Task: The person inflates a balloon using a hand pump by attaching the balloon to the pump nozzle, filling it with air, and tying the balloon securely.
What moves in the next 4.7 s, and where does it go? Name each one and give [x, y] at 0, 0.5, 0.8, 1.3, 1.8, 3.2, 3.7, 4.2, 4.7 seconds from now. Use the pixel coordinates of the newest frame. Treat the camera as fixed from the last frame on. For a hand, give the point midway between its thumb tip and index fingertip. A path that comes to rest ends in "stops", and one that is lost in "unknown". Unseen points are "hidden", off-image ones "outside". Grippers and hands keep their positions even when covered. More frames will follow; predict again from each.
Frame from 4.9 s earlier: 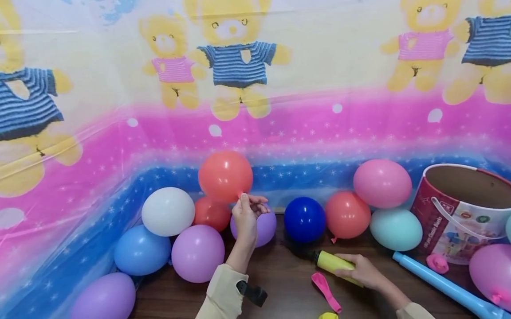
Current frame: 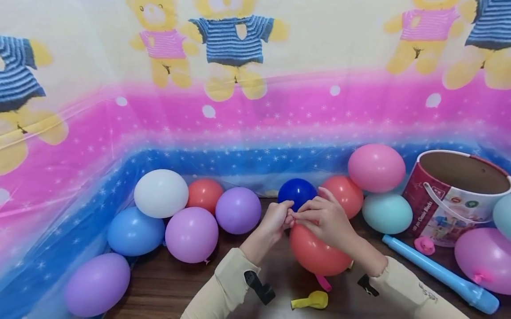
coral red balloon: [321, 248] [321, 207] [282, 169] [300, 189] [307, 226] [270, 184] [224, 165] [215, 175] [227, 188]
left hand: [286, 206] [292, 190] [291, 193] [294, 187] [299, 181] [246, 159] [190, 153] [182, 168] [196, 174]
right hand: [289, 215] [306, 180] [302, 182] [309, 168] [294, 173] [314, 211] [326, 225] [326, 234] [325, 239]

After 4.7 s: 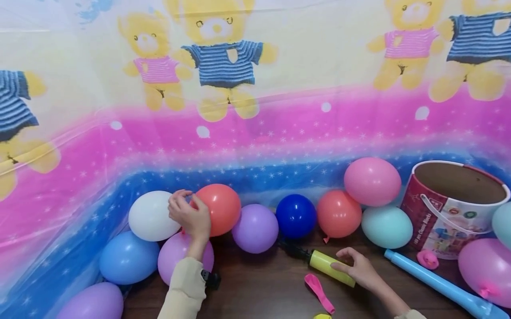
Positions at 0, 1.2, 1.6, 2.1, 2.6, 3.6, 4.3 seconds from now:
coral red balloon: [217, 209] [212, 286] stops
yellow and black hand pump: [326, 265] [324, 262] [326, 261] [334, 250] [339, 237] [338, 235] [318, 236]
bright pink balloon: [319, 292] [326, 302] [324, 304] [296, 246] [264, 200] [271, 220] [258, 194]
left hand: [191, 193] [310, 289] [310, 289] [290, 237] [268, 203] [269, 217] [267, 187]
right hand: [325, 255] [324, 260] [326, 257] [332, 244] [338, 232] [337, 227] [316, 230]

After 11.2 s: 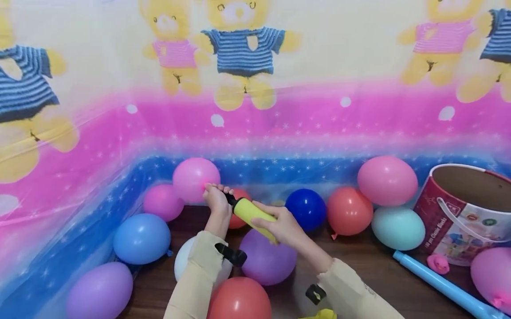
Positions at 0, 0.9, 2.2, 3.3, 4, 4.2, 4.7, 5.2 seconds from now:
yellow and black hand pump: [252, 216] [323, 253] [334, 270] stops
bright pink balloon: [196, 179] [200, 160] [262, 138] [296, 161] [319, 203] [309, 206] [316, 210] [312, 215]
left hand: [208, 181] [218, 169] [282, 167] [289, 198] [284, 185] [279, 181] [283, 187] [284, 196]
right hand: [249, 209] [316, 243] [275, 171] [300, 168] [281, 175] [282, 173] [284, 182] [284, 192]

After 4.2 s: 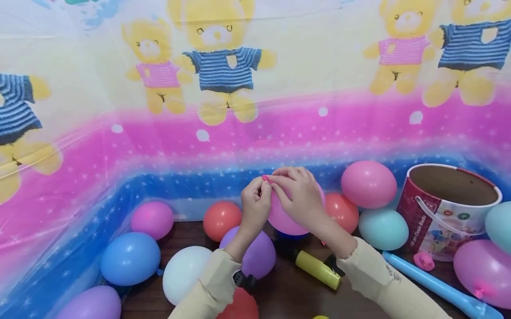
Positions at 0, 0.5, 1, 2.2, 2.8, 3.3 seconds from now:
bright pink balloon: [292, 211] [299, 214] [296, 219] [301, 227] [279, 154] [269, 157]
left hand: [262, 189] [266, 194] [268, 202] [271, 199] [288, 186] [286, 175]
right hand: [265, 181] [267, 189] [268, 199] [273, 201] [295, 171] [296, 163]

